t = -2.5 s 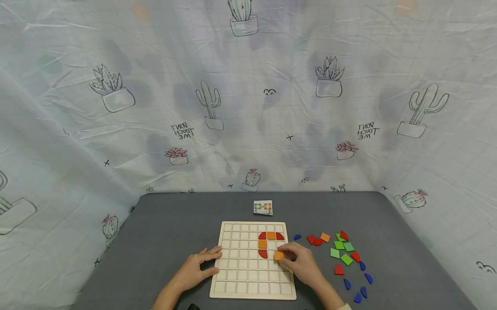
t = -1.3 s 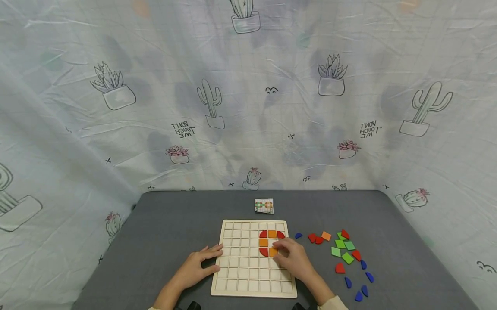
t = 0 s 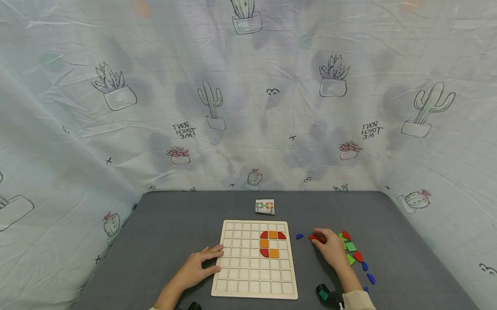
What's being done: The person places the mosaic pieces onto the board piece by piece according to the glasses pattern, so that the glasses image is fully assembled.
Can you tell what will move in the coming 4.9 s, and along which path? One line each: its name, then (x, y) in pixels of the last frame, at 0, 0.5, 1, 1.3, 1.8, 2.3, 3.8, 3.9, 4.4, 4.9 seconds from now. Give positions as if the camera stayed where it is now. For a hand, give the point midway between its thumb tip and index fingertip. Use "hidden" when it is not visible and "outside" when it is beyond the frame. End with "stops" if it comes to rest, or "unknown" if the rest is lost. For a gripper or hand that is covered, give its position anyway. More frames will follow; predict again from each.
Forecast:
red quarter-circle tile: (314, 239) (313, 238) (312, 237) (310, 238) (295, 247) (285, 252) stops
right hand: (312, 238) (309, 238) (308, 238) (307, 238) (293, 245) (284, 251) (286, 248) (289, 246) (316, 237) (324, 236)

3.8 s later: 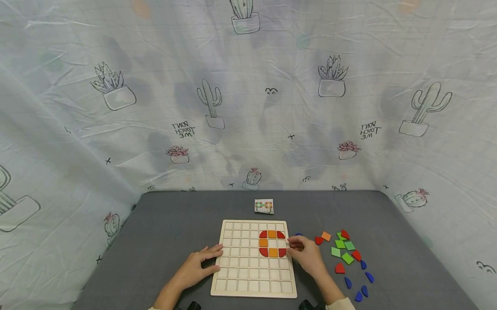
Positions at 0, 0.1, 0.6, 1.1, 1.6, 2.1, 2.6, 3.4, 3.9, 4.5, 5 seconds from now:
orange square tile: (326, 236) (326, 236) (326, 235) (325, 235) (325, 236) (324, 234) (308, 236) (283, 243) stops
right hand: (285, 247) (288, 245) (315, 236) (323, 235) (325, 237) (323, 234) (305, 237) (279, 243) (278, 244) (294, 244) (335, 253)

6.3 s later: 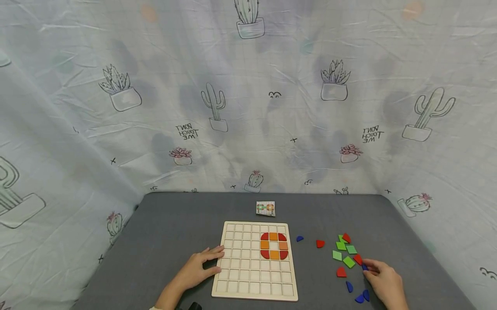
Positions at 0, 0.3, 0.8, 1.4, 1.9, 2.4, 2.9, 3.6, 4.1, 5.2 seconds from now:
blue semicircle tile: (365, 267) (365, 267) (356, 260) (301, 263) (285, 263) stops
right hand: (363, 270) (364, 270) (352, 263) (298, 267) (282, 265) (281, 266) (280, 267) (292, 258) (334, 262) (367, 284)

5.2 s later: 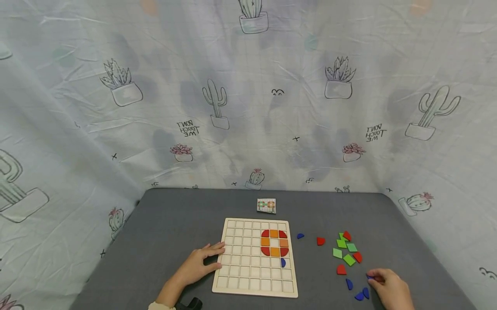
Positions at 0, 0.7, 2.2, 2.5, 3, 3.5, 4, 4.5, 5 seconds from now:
blue semicircle tile: (370, 277) (332, 270) (285, 273) stops
blue semicircle tile: (349, 284) (349, 284) (349, 284) (349, 284) (349, 284) (349, 284) (349, 282) (348, 280) (333, 277)
right hand: (367, 282) (329, 272) (281, 274) (281, 273) (305, 267) (342, 272) (346, 283) (345, 286) (331, 282)

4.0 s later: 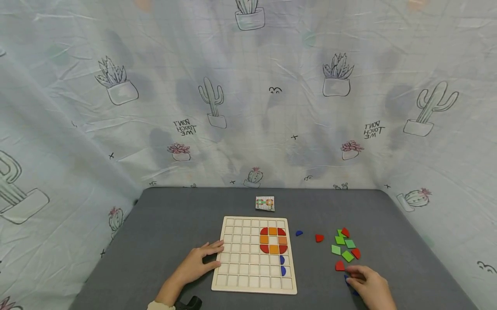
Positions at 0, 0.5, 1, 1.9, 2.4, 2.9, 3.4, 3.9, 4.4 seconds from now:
blue semicircle tile: (347, 279) (346, 277) (332, 274) (277, 283) stops
right hand: (344, 279) (344, 283) (330, 279) (274, 283) (272, 284) (277, 277) (322, 255) (346, 257) (346, 260)

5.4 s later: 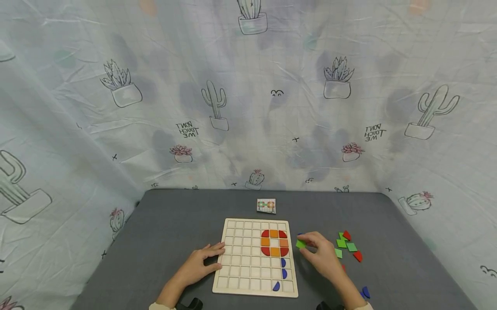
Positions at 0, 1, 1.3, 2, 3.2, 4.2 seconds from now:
bright green square tile: (301, 245) (256, 241) stops
light green square tile: (339, 253) (339, 253) (339, 253) (339, 253) (337, 252) (304, 239)
right hand: (297, 246) (252, 243) (252, 244) (264, 234) (338, 254) (301, 241)

